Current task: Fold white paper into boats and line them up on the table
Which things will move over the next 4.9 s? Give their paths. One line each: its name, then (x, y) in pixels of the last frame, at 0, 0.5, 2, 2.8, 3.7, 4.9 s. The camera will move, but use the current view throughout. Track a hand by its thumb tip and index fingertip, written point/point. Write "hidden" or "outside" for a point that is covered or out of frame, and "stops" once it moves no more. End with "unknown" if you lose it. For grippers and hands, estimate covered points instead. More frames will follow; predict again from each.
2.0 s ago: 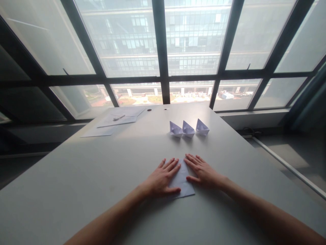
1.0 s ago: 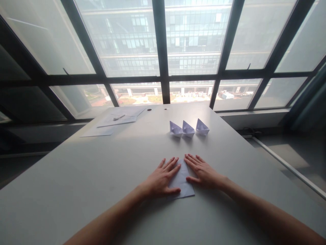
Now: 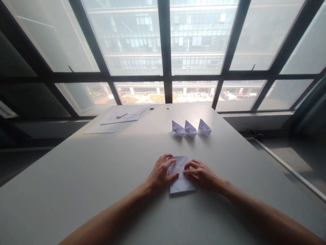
left hand: (177, 173)/(177, 162) (175, 174)/(184, 161) (180, 185)/(187, 171) unknown
right hand: (188, 176)/(182, 177) (189, 174)/(181, 158) (189, 176)/(182, 166) unknown

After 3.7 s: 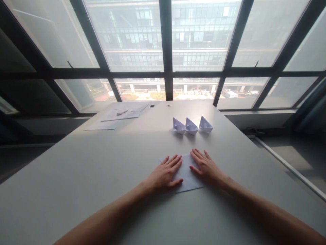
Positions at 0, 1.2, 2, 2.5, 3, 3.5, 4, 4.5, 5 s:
right hand: (190, 167)/(189, 152) (192, 171)/(187, 174) (193, 164)/(187, 159) (192, 168)/(186, 158) (190, 169)/(186, 168) (191, 170)/(185, 167) (191, 170)/(187, 170) (195, 163)/(186, 156) (193, 168)/(186, 159)

